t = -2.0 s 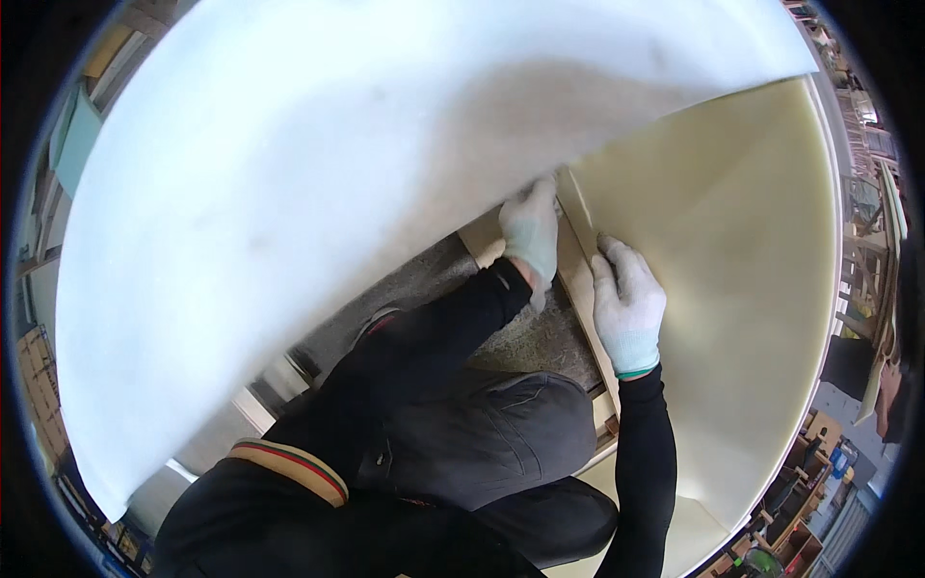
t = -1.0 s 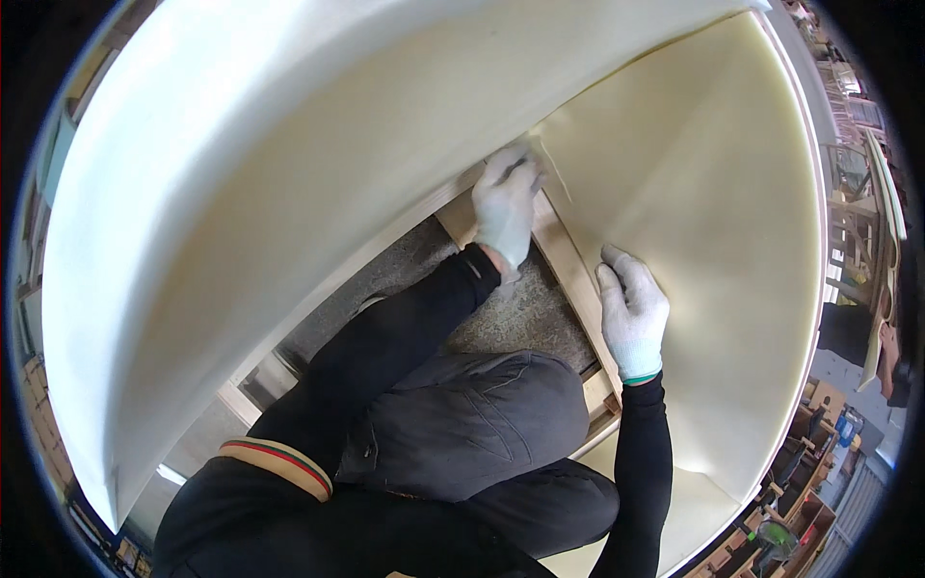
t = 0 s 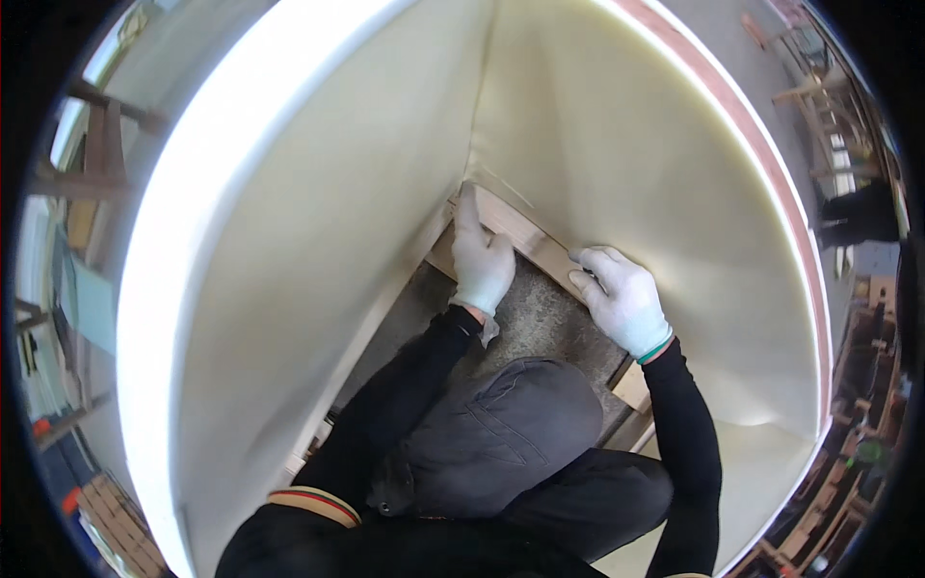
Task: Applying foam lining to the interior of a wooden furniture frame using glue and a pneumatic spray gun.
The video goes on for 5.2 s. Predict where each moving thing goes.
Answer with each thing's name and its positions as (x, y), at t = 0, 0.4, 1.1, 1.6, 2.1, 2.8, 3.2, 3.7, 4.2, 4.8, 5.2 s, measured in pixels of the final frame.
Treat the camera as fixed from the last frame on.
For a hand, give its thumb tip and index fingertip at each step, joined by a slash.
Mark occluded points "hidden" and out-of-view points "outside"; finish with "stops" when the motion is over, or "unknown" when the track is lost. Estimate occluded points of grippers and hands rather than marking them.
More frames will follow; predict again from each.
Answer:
left hand: (495, 228)/(464, 180) (491, 208)/(471, 169) (495, 213)/(471, 168) (490, 196)/(459, 154) (483, 198)/(459, 167) (740, 435)/(747, 434) (741, 416)/(752, 416) (741, 413)/(754, 409) (732, 407)/(747, 401) (706, 395)/(722, 388) (702, 391)/(715, 383)
right hand: (580, 277)/(581, 257) (576, 283)/(581, 266) (577, 285)/(580, 266) (570, 286)/(572, 267) (590, 319)/(591, 300) (718, 416)/(735, 425) (727, 408)/(746, 420) (712, 408)/(736, 418) (705, 395)/(729, 407) (696, 390)/(716, 400) (691, 390)/(711, 398)

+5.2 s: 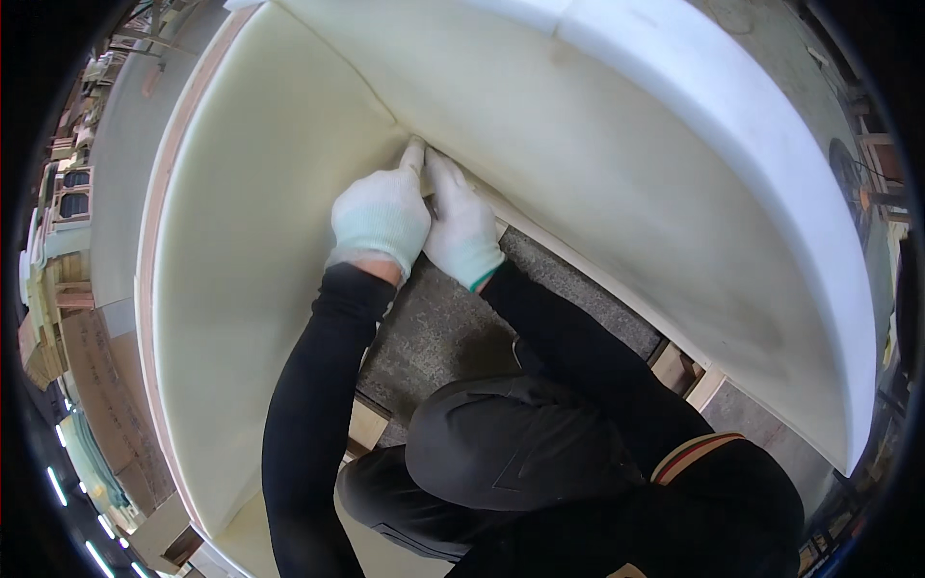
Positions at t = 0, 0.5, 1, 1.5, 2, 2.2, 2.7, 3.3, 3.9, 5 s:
left hand: (409, 194)/(411, 148) (412, 200)/(410, 158) (417, 198)/(416, 155) (416, 186)/(409, 138) (392, 252)/(395, 214) (382, 293)/(387, 264) (400, 299)/(405, 264) (411, 299)/(412, 265) (409, 299)/(405, 261) (438, 214)/(433, 200)
right hand: (421, 200)/(431, 149) (431, 210)/(441, 161) (423, 191)/(434, 142) (409, 185)/(425, 133) (405, 207)/(418, 150) (422, 219)/(441, 170) (426, 216)/(447, 167) (420, 198)/(440, 157) (422, 237)/(412, 241) (453, 202)/(448, 189)

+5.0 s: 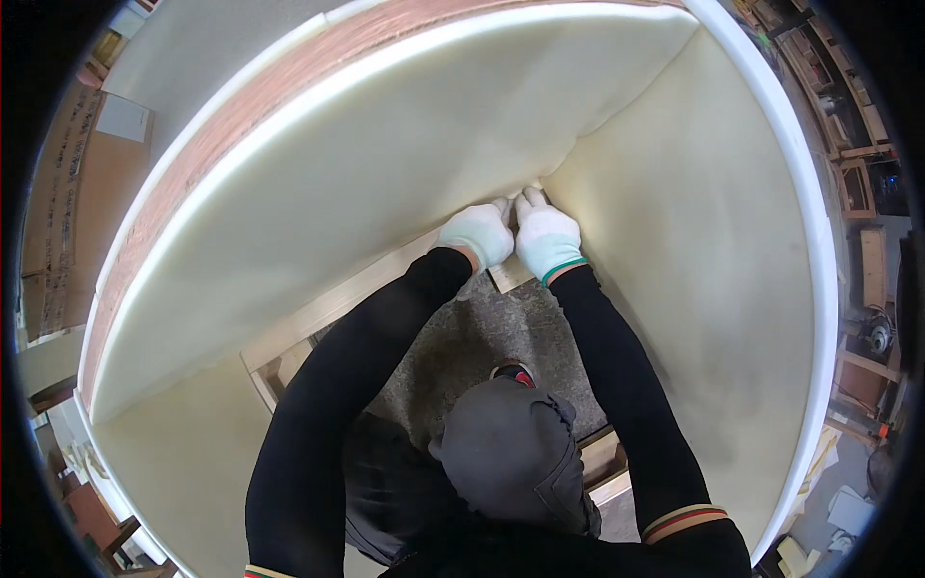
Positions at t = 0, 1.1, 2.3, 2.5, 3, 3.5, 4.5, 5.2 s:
left hand: (505, 221)/(501, 205) (479, 291)/(497, 255) (421, 345)/(452, 295) (440, 334)/(471, 290) (436, 334)/(462, 292) (438, 330)/(462, 291) (279, 364)/(274, 330) (227, 342)/(224, 342)
right hand: (521, 219)/(521, 205) (525, 213)/(515, 191) (542, 153)/(593, 113) (546, 147)/(609, 100) (568, 111)/(660, 66) (555, 85)/(648, 26) (503, 193)/(539, 156) (452, 289)/(444, 271)

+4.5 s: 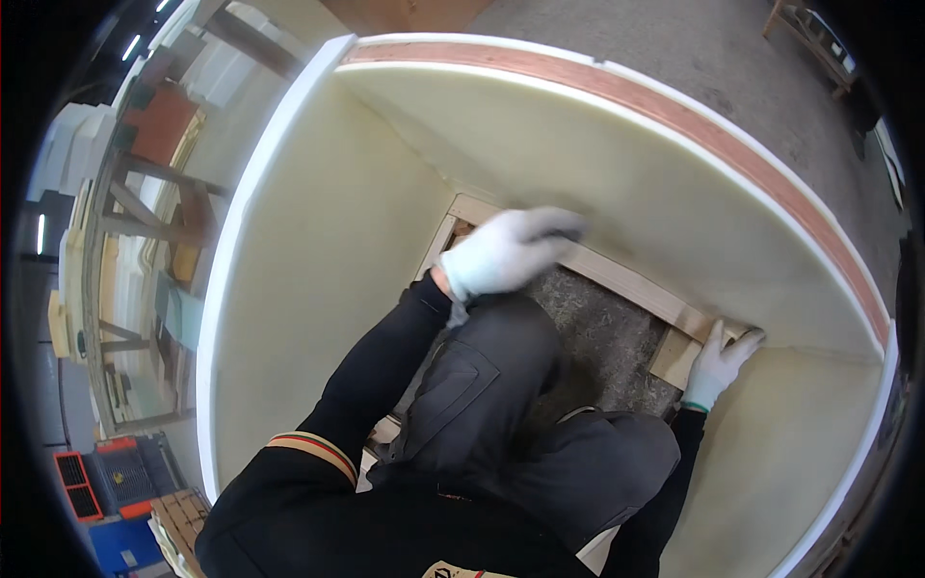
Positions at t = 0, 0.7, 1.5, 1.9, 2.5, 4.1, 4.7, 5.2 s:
left hand: (560, 251)/(575, 229) (476, 178)/(469, 174) (383, 132)/(377, 133) (386, 80)/(405, 88) (490, 54)/(486, 156) (619, 299)/(585, 361) (635, 298)/(593, 366) (649, 291)/(607, 363)
right hand: (727, 323)/(759, 328) (649, 337)/(654, 322) (729, 435)/(734, 420) (738, 524)/(727, 507) (887, 292)/(826, 343) (731, 325)/(737, 330) (765, 332)/(773, 332) (785, 322)/(794, 328)

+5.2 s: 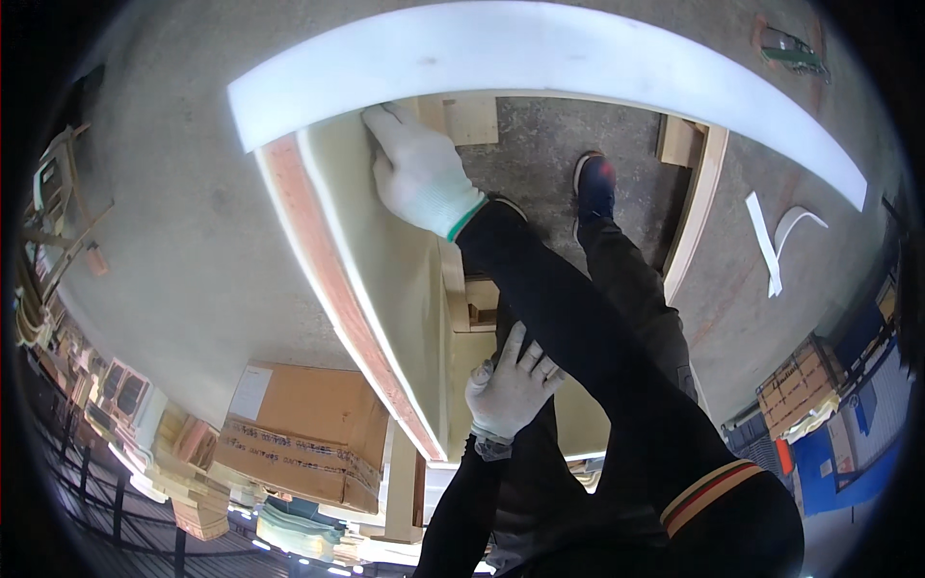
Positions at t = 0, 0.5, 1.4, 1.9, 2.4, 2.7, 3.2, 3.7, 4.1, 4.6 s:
left hand: (485, 368)/(526, 323) (479, 381)/(512, 325) (532, 385)/(550, 368) (560, 367)/(567, 384) (574, 393)/(547, 362) (844, 224)/(774, 145) (858, 306)/(853, 320) (799, 414)/(769, 440) (808, 388)/(785, 392) unknown
right hand: (391, 155)/(382, 124) (417, 124)/(409, 121) (449, 233)/(427, 242) (685, 230)/(673, 222) (722, 443)/(722, 431) (784, 382)/(785, 375) (800, 93)/(803, 79) unknown

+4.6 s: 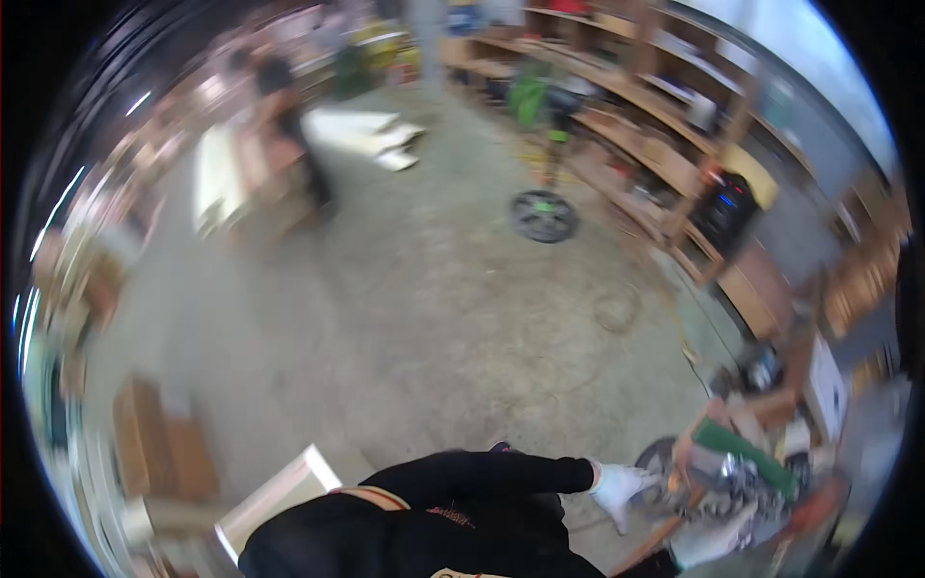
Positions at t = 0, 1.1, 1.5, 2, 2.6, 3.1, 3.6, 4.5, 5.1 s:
spray gun with green strap: (731, 470) (215, 456) (175, 418) (173, 474) (192, 490) (205, 496) (222, 483) (213, 471) (227, 470)
thin beige air hose: (653, 503) (335, 378) (276, 376) (211, 430) (190, 468) (197, 449) (207, 460) (196, 460) (219, 453)
left hand: (622, 526)/(654, 475) (473, 334)/(479, 335) (413, 355)/(409, 341) (273, 462)/(282, 469) (230, 560)/(247, 556) (222, 469)/(241, 481) (263, 522)/(278, 527) (263, 540)/(280, 538) (291, 512)/(312, 507)
right hand: (745, 502)/(757, 487) (194, 450)/(205, 453) (162, 414)/(169, 418) (156, 463)/(158, 468) (180, 486)/(181, 489) (199, 490)/(201, 498) (211, 480)/(215, 488) (202, 468)/(204, 473) (216, 465)/(221, 474)

